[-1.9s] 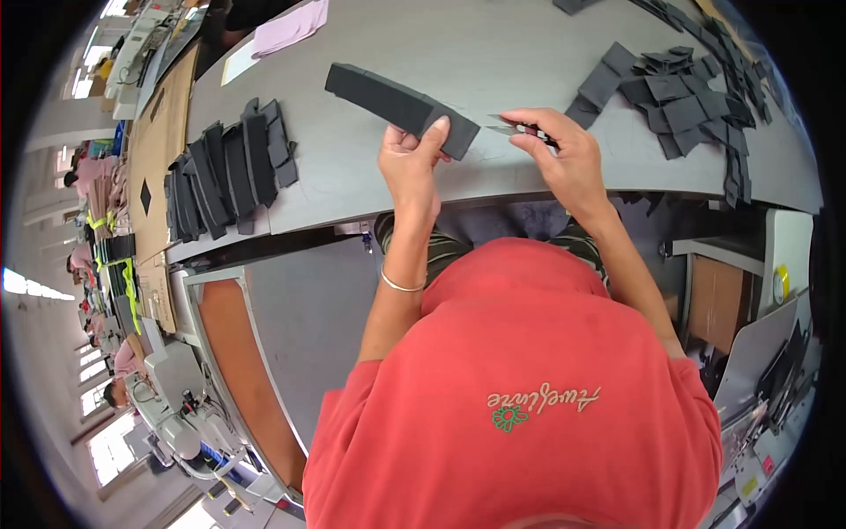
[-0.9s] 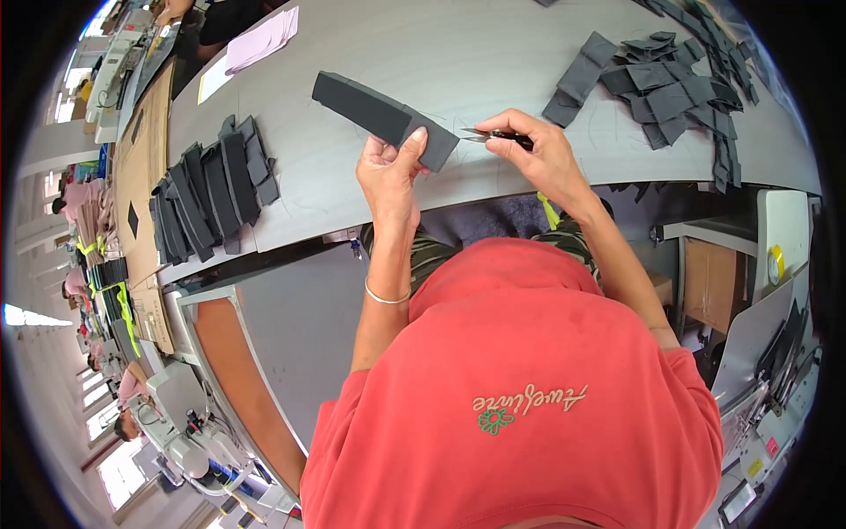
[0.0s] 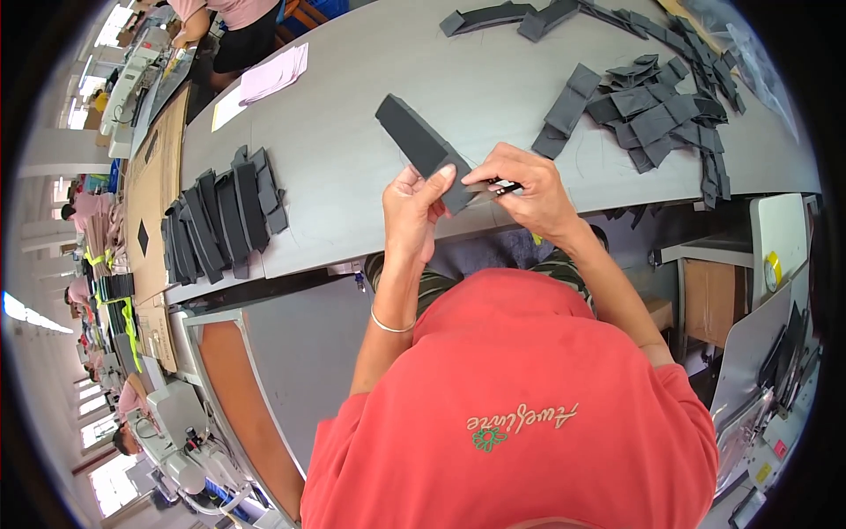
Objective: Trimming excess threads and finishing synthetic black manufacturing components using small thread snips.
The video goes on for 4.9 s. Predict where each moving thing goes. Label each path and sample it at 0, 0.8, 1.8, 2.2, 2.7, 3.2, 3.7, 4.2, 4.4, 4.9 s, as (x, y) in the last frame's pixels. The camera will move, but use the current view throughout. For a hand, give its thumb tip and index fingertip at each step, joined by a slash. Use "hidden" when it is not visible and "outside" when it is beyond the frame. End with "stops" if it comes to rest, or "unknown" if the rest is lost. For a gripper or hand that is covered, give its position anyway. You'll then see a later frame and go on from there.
black fabric strap piece: (424, 149) (452, 227) (458, 233) (451, 232) (453, 234) (452, 229) (456, 185) (455, 169) (443, 171) (437, 184)
thread snips with yellow cord: (494, 186) (493, 149) (495, 149) (492, 164) (490, 161) (483, 136) (519, 132) (502, 164) (504, 168) (487, 195)
left hand: (442, 166)/(439, 167) (435, 168)/(448, 165) (443, 175)/(457, 170) (432, 175)/(445, 169) (432, 179)/(441, 166) (414, 182)/(450, 176) (453, 218)/(437, 182) (429, 197)/(425, 160) (416, 180)/(416, 169) (424, 166)/(428, 166)
right hand: (485, 188)/(473, 176) (488, 156)/(479, 138) (489, 154)/(482, 149) (494, 168)/(483, 158) (489, 164)/(481, 154) (460, 150)/(463, 146) (494, 143)/(481, 147) (487, 185)/(482, 170) (488, 187)/(479, 172) (501, 194)/(475, 174)

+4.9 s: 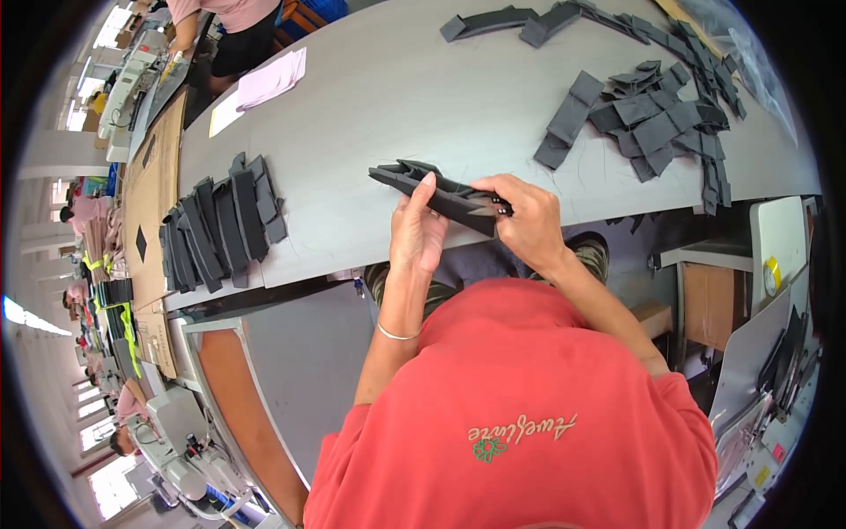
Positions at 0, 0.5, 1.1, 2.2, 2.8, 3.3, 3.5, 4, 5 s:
black fabric strap piece: (440, 194) (407, 175) (407, 195) (400, 203) (410, 191) (420, 184) (431, 195) (453, 227) (449, 204)
thread snips with yellow cord: (490, 206) (496, 183) (485, 186) (476, 192) (465, 189) (469, 189) (480, 191) (468, 170) (472, 159)
left hand: (427, 175)/(430, 175) (429, 185)/(389, 160) (459, 206)/(389, 160) (450, 210)/(395, 168) (455, 211)/(396, 163) (439, 190)/(403, 153) (421, 182)/(400, 155) (447, 202)/(432, 162) (451, 208)/(435, 182)
right hand: (505, 205)/(479, 185) (488, 191)/(482, 168) (485, 189)/(485, 183) (473, 198)/(468, 187) (464, 194)/(462, 186) (477, 193)/(470, 190) (486, 193)/(476, 187) (476, 175)/(468, 163) (477, 160)/(473, 153)

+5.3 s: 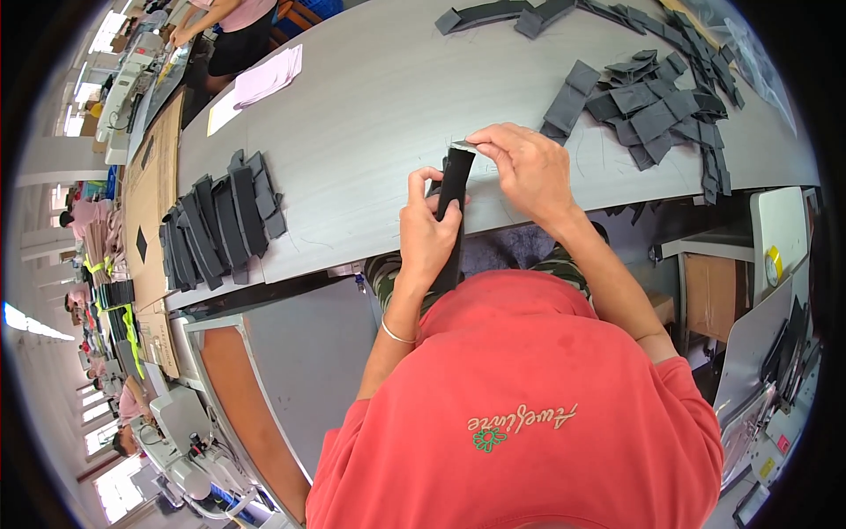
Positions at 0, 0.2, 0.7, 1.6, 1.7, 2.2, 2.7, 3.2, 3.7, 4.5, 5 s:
black fabric strap piece: (449, 216) (457, 223) (459, 231) (457, 213) (454, 213) (456, 201) (461, 209) stops
thread snips with yellow cord: (477, 147) (483, 158) (495, 146) (486, 213) (484, 216) (482, 184) (468, 192) (499, 180) stops
left hand: (454, 201)/(437, 178) (461, 200)/(444, 178) (466, 210)/(452, 184) (434, 187)/(446, 172) (434, 180)/(448, 168) (453, 189)/(445, 156) (464, 196)/(459, 165) (458, 201)/(459, 166) (457, 204)/(461, 171) (453, 195)/(453, 165) (460, 200)/(463, 171)
right hand: (483, 147)/(479, 142) (489, 159)/(480, 150) (492, 154)/(488, 141) (479, 210)/(465, 201) (480, 213)/(465, 203) (478, 194)/(472, 177) (471, 191)/(469, 185) (498, 183)/(490, 175) (496, 182)/(491, 175) (502, 189)/(492, 177) (498, 182)/(491, 174)

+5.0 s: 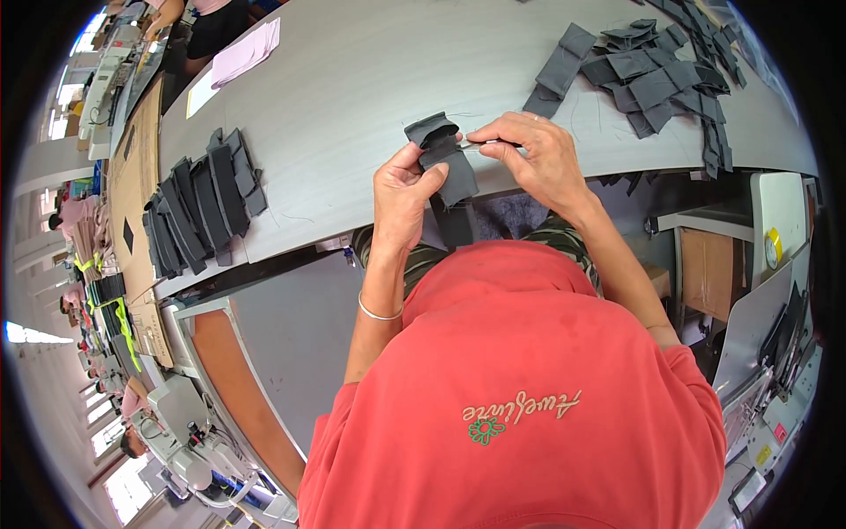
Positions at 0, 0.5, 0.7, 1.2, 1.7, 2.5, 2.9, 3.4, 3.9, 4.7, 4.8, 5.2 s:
black fabric strap piece: (448, 176) (438, 168) (434, 169) (433, 168) (452, 188) (452, 203) (454, 196) (455, 199) (448, 198) (476, 155) (467, 156) (454, 161)
thread snips with yellow cord: (486, 144) (499, 146) (482, 166) (474, 184) (479, 148) (533, 112) (503, 153) (485, 162) (477, 160) (526, 80) (526, 79) (495, 152)
left hand: (446, 166)/(449, 135) (433, 149)/(431, 134) (430, 147)/(427, 134) (431, 146)/(429, 139) (458, 167)/(454, 148) (452, 171)/(456, 151) (439, 159)/(450, 150) (443, 160)/(455, 153) (438, 160)/(451, 153) (477, 191)/(458, 182) (474, 180)/(448, 140) (444, 137)/(451, 138)
right hand: (488, 146)/(479, 138) (491, 154)/(480, 141) (485, 172)/(477, 157) (479, 188)/(471, 173) (488, 154)/(478, 141) (513, 121)/(507, 123) (501, 157)/(487, 145) (486, 162)/(474, 160) (493, 159)/(486, 150) (498, 92)/(498, 96) (497, 91)/(498, 96) (488, 155)/(477, 146)

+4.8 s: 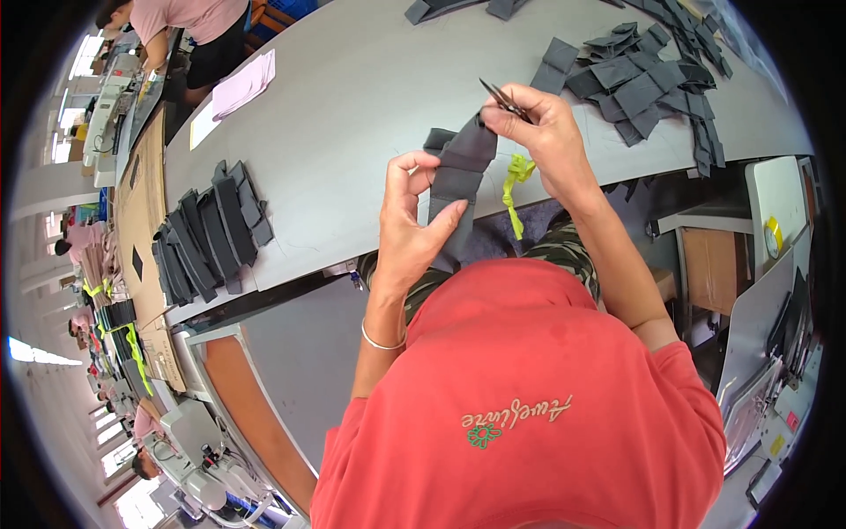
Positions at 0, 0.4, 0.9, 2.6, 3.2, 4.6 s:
black fabric strap piece: (457, 183) (446, 187) (440, 188) (432, 192) (435, 193) (409, 154)
thread snips with yellow cord: (508, 103) (484, 176) (480, 174) (482, 166) (481, 169) (463, 183)
left hand: (466, 205)/(438, 168) (435, 165)/(443, 164) (428, 164)/(438, 168) (417, 171)/(427, 185) (419, 170)/(429, 184) (434, 184)/(413, 184)
right hand: (481, 117)/(482, 122) (477, 180)/(466, 172) (477, 182)/(464, 161) (491, 167)/(479, 158) (489, 166)/(476, 161) (466, 190)/(461, 177)

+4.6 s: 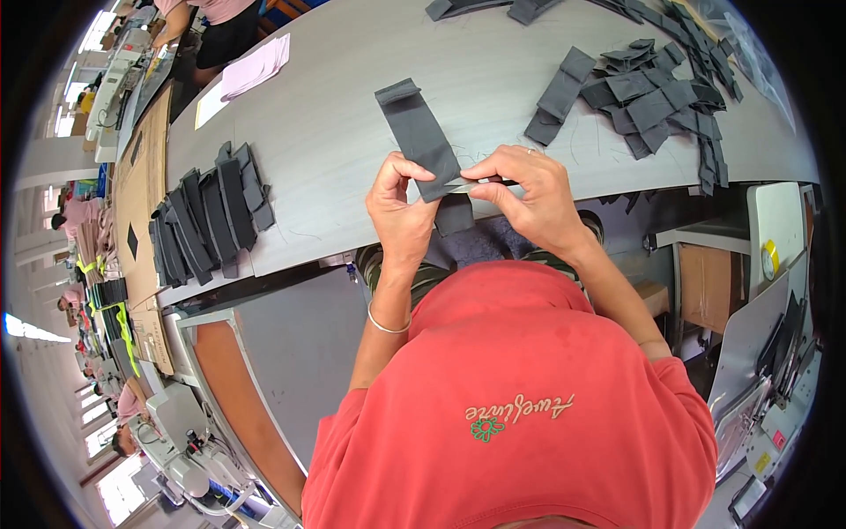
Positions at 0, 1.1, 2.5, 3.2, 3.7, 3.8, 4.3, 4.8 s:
black fabric strap piece: (424, 148) (419, 159) (445, 150) (460, 150) (448, 152) (454, 155) (429, 140) (469, 158)
thread snips with yellow cord: (476, 181) (471, 214) (497, 155) (481, 170) (515, 116) (513, 115) (517, 159) (503, 156)
left hand: (447, 180)/(426, 178) (425, 178)/(415, 161) (440, 181)/(447, 168) (456, 188)/(461, 173) (435, 191)/(453, 174) (438, 193)/(457, 177) (441, 185)/(436, 164) (457, 167)/(439, 139)
right hand: (479, 188)/(475, 175) (473, 211)/(460, 206) (492, 162)/(488, 151) (477, 169)/(473, 160) (499, 117)/(498, 100) (493, 114)/(493, 102) (490, 178)/(493, 180) (483, 159)/(483, 155)

